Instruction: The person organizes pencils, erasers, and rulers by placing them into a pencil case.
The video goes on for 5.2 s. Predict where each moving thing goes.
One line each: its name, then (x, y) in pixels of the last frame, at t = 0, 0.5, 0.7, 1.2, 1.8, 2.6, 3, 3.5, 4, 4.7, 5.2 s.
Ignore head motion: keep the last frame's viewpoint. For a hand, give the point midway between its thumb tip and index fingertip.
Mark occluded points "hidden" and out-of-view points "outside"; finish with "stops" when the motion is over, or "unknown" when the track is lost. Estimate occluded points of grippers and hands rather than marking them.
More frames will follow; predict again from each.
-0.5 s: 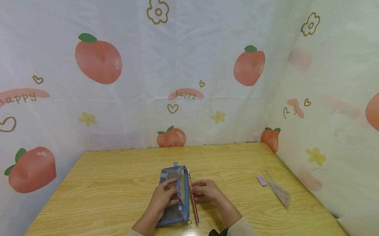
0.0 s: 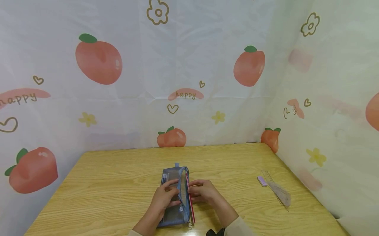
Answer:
purple eraser: (262, 181) (262, 181) (262, 181) (262, 181) (262, 181) (262, 181) (262, 181) hidden hidden hidden (254, 182)
right hand: (186, 189) (186, 188) (185, 188) (185, 187) (184, 187) (185, 186) (204, 181) (249, 172) (258, 176) (258, 180) (251, 178)

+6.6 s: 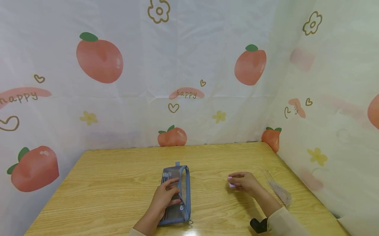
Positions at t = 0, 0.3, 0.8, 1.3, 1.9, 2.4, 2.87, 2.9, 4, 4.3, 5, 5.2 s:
purple eraser: (232, 183) (224, 184) (211, 185) (196, 188) (186, 190) stops
right hand: (228, 179) (221, 181) (209, 182) (196, 185) (186, 187) (184, 188) (188, 185) (189, 185) (278, 187) (279, 192) (281, 188) (281, 188)

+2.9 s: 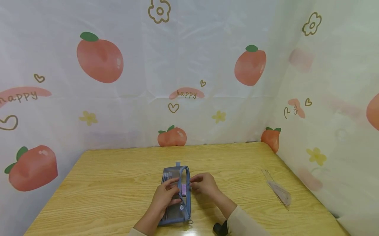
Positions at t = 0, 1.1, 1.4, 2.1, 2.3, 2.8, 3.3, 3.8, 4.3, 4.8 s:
frosted plastic protractor: (281, 194) (281, 195) (282, 195) (277, 191) (276, 191) (268, 189) (256, 188) (240, 189) (222, 187) (205, 189)
right hand: (189, 185) (278, 187) (279, 192) (281, 188) (281, 188) (274, 187) (261, 186) (245, 186) (227, 184) (210, 186)

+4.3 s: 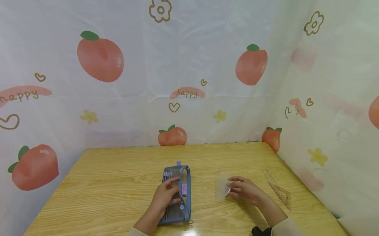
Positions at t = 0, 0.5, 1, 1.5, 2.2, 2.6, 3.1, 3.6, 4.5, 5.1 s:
frosted plastic protractor: (223, 187) (205, 189) (197, 190) (195, 191) (190, 192) (188, 192) (187, 191) stops
right hand: (227, 184) (210, 186) (202, 189) (200, 189) (195, 190) (193, 189) (192, 189) (196, 186) (269, 183) (279, 190)

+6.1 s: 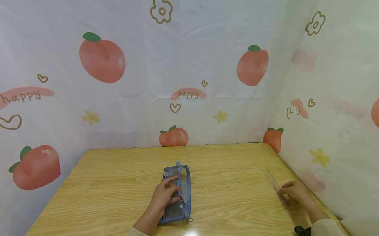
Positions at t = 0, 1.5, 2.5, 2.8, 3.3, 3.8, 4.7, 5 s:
clear triangle ruler: (284, 199) (267, 194) (244, 193) (236, 191) (224, 190) (213, 191) (197, 191) (193, 191)
right hand: (281, 192) (272, 189) (249, 187) (241, 186) (229, 184) (219, 184) (203, 186) (199, 187)

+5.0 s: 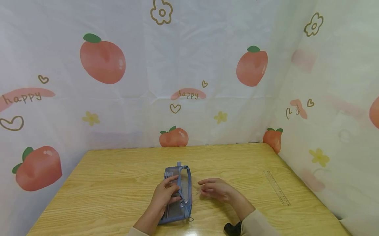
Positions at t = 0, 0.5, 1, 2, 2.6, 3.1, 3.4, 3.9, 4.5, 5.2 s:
clear triangle ruler: (194, 191) (189, 192) (187, 192) stops
right hand: (199, 188) (195, 189) (192, 188) (252, 180) (280, 191) (280, 192) (279, 191) (279, 191) (277, 191) (279, 189)

